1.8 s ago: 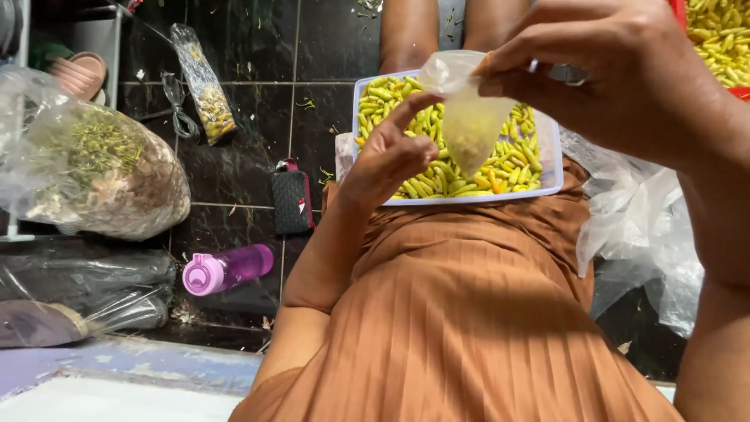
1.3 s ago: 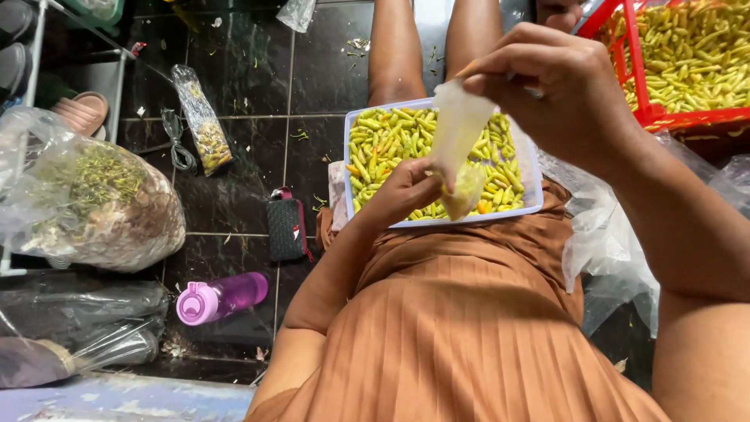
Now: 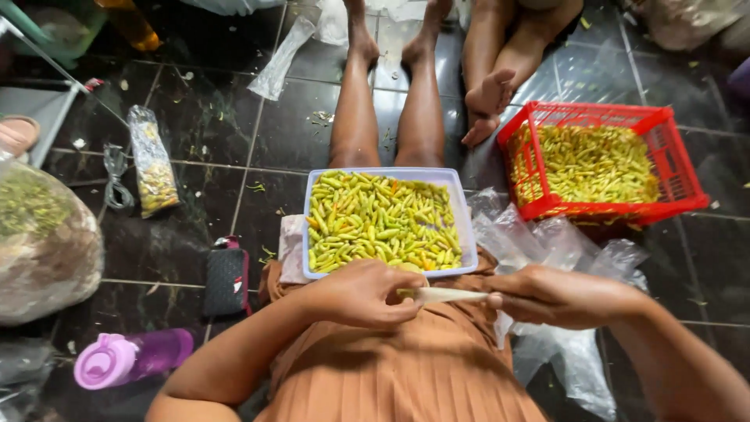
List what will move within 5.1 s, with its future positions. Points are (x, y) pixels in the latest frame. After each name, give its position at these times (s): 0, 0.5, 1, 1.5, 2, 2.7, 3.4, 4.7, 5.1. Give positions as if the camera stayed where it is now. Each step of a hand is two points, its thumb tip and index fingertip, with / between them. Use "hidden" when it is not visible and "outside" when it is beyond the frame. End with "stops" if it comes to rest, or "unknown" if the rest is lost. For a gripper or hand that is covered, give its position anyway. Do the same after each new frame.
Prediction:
small clear plastic bag of chilies: (412, 285) (416, 288) (418, 279) (412, 261) (344, 197) (413, 226) (387, 272) (388, 252) (397, 267)
left hand: (418, 308)/(406, 305) (409, 293)/(396, 298) (400, 281)/(404, 286) (398, 274)/(390, 270) (419, 258)/(403, 248) (410, 233)/(401, 241) (395, 247)/(416, 250) (386, 249)/(396, 252) (395, 269)/(406, 283)
right hand: (492, 305)/(447, 291) (476, 297)/(478, 317) (471, 287)/(474, 303) (475, 271)/(478, 288) (395, 252)/(393, 272) (414, 206)/(405, 200) (411, 251)/(402, 244) (403, 261)/(418, 253) (412, 277)/(421, 264)

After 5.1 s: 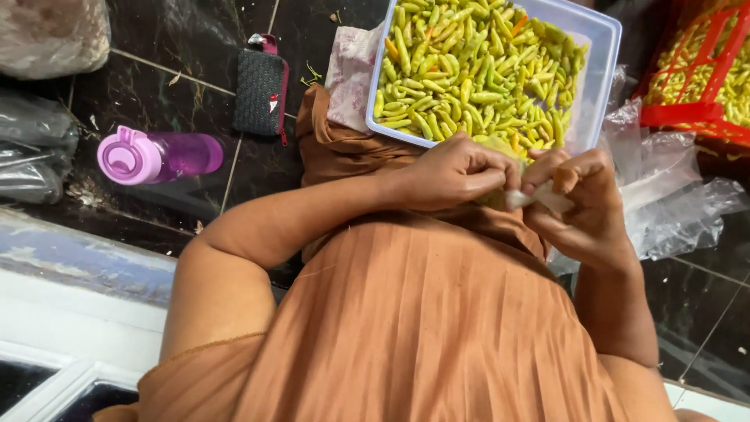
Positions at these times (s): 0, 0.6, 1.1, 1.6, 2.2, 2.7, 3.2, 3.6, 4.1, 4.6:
small clear plastic bag of chilies: (511, 176) (513, 155) (524, 161) (518, 160) (489, 149) (491, 153) (486, 159) (528, 134) outside outside
left hand: (504, 176)/(510, 197) (491, 161)/(489, 184) (497, 163)/(494, 188) (507, 160)/(502, 171) (488, 137)/(483, 160) (485, 137)/(483, 158) (477, 141)/(475, 165) (450, 135)/(478, 147) (427, 146)/(427, 169) (397, 147)/(405, 161)
right hand: (527, 197)/(563, 192) (522, 174)/(532, 179) (510, 192)/(528, 200) (511, 179)/(538, 192) (484, 175)/(510, 187) (492, 173)/(530, 217) (478, 178)/(507, 217) (584, 99)/(649, 108) outside outside

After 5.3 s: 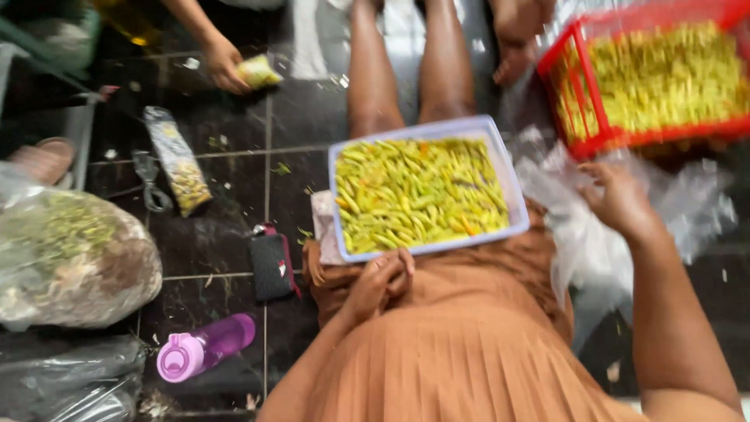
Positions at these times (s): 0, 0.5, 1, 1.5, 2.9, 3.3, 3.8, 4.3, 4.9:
long narrow clear plastic bag: hidden (634, 198) (657, 201) (631, 148) (321, 197) (329, 218) (350, 221) (382, 196) (379, 188)
left hand: (407, 256)/(411, 272) (425, 255)/(431, 264) (417, 245)/(422, 264) (419, 245)/(426, 263) (397, 247)/(394, 257) (404, 252)/(409, 248) (399, 264)/(394, 261) (406, 269)/(407, 261) (405, 254)/(409, 248)
right hand: (577, 186)/(578, 167) (567, 206)/(566, 199) (596, 245)/(610, 220) (615, 209)/(618, 184) (372, 217)/(358, 173) (414, 257)/(408, 244) (428, 236)/(426, 238) (437, 226)/(421, 220) (403, 247)/(395, 231)

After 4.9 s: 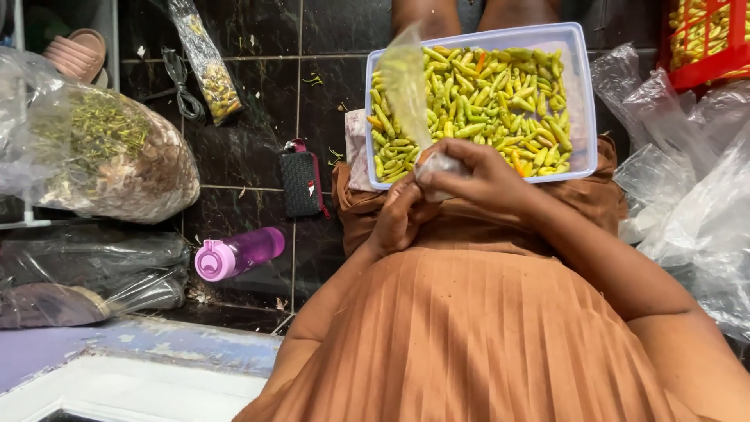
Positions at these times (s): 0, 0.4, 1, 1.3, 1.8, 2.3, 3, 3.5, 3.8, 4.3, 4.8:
long narrow clear plastic bag: (410, 105) (391, 124) (349, 156) (370, 152) (376, 152) (392, 129) (396, 117) (400, 117) (398, 116) (406, 116) (406, 118)
handful of green chilies: hidden hidden hidden hidden (509, 85) (521, 85) (508, 107) (500, 115) (482, 119) hidden hidden
left hand: (430, 187)/(437, 180) (420, 187)/(418, 192) (421, 184)/(417, 199) (420, 180)/(419, 194) (434, 174)/(434, 191) (452, 144)/(451, 165) (464, 127)/(467, 147) (458, 133)/(461, 138) (448, 136)/(463, 126) (434, 141)/(434, 138) (431, 150)/(438, 140)
right hand: (429, 179)/(423, 160) (446, 154)/(443, 134) (444, 88)/(441, 104) (451, 142)/(412, 101) (494, 104)/(494, 79) (509, 106)/(492, 88) (513, 105)/(489, 96) (500, 141)/(476, 118) (490, 138)/(461, 99) (477, 96)/(465, 82) (472, 156)/(472, 119)

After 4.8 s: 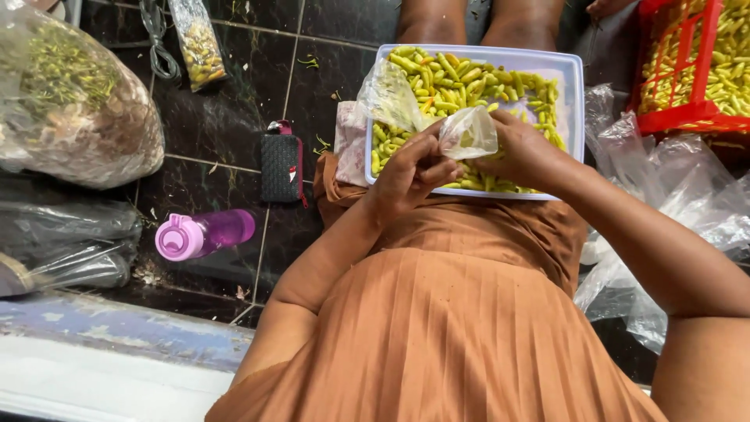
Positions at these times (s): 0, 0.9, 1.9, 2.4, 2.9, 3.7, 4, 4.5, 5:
long narrow clear plastic bag: (424, 115) (414, 108) (444, 117) (441, 115) (443, 117) (438, 112) (439, 113) (439, 112) (432, 114)
handful of green chilies: hidden (478, 115) (484, 134) hidden hidden hidden hidden hidden hidden
handful of green chilies: hidden hidden hidden hidden (555, 92) (467, 122) hidden hidden hidden
left hand: (443, 151)/(453, 142) (446, 142)/(453, 133) (450, 147)/(468, 128) (435, 152)/(456, 112) (444, 146)/(450, 139) (439, 140)/(457, 121) (433, 147)/(454, 109) (436, 147)/(456, 111) (443, 145)/(463, 106)
right hand: (470, 164)/(475, 129) (473, 115)/(460, 103) (488, 104)/(470, 86) (480, 159)/(489, 122) (525, 118)/(520, 102) (479, 107)/(468, 87) (489, 168)/(491, 118) (506, 146)/(508, 121) (489, 145)/(484, 113)

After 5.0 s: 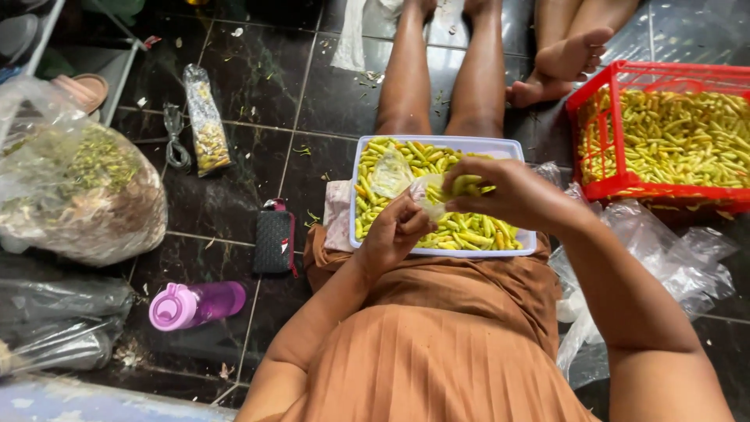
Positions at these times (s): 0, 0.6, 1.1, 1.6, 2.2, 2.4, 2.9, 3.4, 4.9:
long narrow clear plastic bag: (408, 185) (406, 187) (420, 182) (435, 201) (435, 188) (430, 190) (438, 188) (436, 188) (444, 179)
handful of green chilies: (468, 186) (450, 182) (452, 189) hidden hidden hidden hidden hidden hidden
handful of green chilies: hidden hidden hidden hidden hidden hidden (476, 197) (472, 177) hidden
left hand: (419, 210)/(433, 178) (420, 210)/(436, 178) (427, 212)/(440, 187) (427, 211)/(433, 199) (415, 211)/(432, 175) (413, 213)/(428, 176) (420, 210)/(425, 194) (420, 207)/(432, 193) (413, 195)/(434, 176)
right hand: (452, 204)/(446, 180) (435, 195)/(433, 182) (459, 201)/(434, 182) (459, 210)/(423, 166) (464, 164)/(451, 136) (451, 201)/(442, 173) (471, 206)/(466, 191) (464, 200)/(455, 175) (448, 219)/(464, 195)

